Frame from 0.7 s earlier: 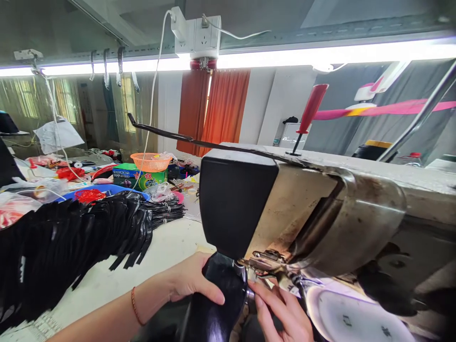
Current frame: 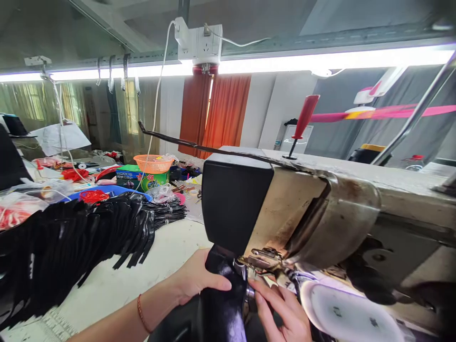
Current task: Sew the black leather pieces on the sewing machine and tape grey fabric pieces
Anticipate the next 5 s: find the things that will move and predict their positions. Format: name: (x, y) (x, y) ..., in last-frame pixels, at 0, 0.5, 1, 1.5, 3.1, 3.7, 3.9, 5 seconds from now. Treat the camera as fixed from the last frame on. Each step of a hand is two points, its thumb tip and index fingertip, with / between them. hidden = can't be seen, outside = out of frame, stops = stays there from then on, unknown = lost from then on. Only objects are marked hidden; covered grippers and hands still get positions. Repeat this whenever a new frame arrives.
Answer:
black leather piece: (219, 306) (223, 307) (220, 278) (225, 279) (235, 308) (237, 309) (241, 313) (234, 311)
left hand: (232, 295)/(238, 266) (235, 285)/(237, 261) (236, 315)/(241, 296) (241, 303)/(249, 306) (232, 297)/(243, 309) (240, 293)/(243, 305) (241, 292)/(241, 302) (231, 297)/(235, 295)
right hand: (258, 298)/(250, 281) (258, 298)/(249, 281) (255, 297)/(249, 282) (254, 297)/(247, 283) (244, 309)/(237, 302) (246, 310)/(238, 300) (256, 312)/(248, 300) (250, 298)/(240, 294)

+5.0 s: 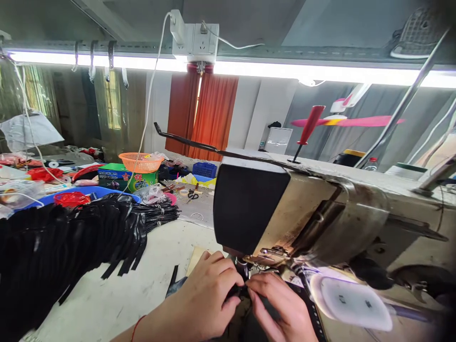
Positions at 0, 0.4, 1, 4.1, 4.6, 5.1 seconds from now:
black leather piece: (241, 309) (239, 306) (242, 290) (183, 281) (169, 321) (214, 340)
left hand: (236, 296)/(240, 293) (240, 289)/(240, 292) (245, 287)/(237, 298) (168, 280)/(158, 255) (226, 323)/(230, 291) outside
right hand: (255, 294)/(246, 292) (253, 302)/(245, 295) (257, 299)/(245, 296) (232, 268)/(240, 246) (242, 340)/(240, 313) outside

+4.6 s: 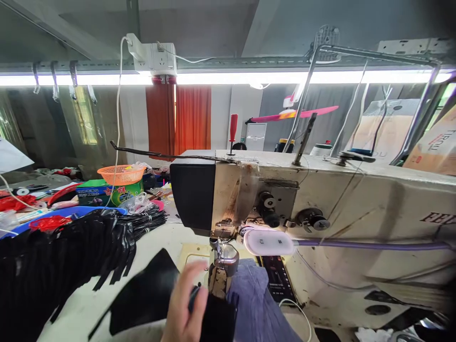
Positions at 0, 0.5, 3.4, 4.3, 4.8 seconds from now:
black leather piece: (153, 294) (196, 306) (167, 317) (199, 300) (205, 283)
left hand: (202, 287)/(202, 262) (221, 319)/(225, 308) (196, 318)/(209, 319) (213, 277)/(211, 285) (213, 272)/(218, 276)
right hand: (217, 298)/(217, 282) (232, 300)/(228, 301) (221, 319)/(209, 311) (223, 281)/(217, 283) unknown

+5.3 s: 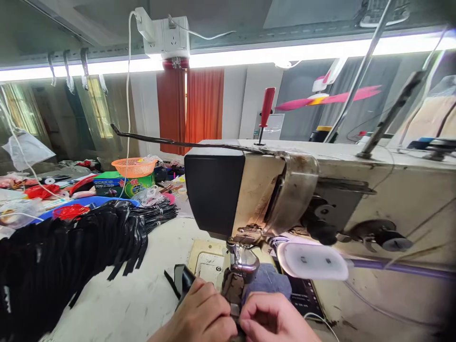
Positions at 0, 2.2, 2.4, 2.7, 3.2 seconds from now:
black leather piece: (189, 290) (175, 330) (173, 326) (174, 321) (194, 322)
left hand: (232, 319)/(228, 331) (224, 330)/(233, 340) (221, 328)/(230, 340) (216, 319)/(224, 326) (223, 311)/(222, 314)

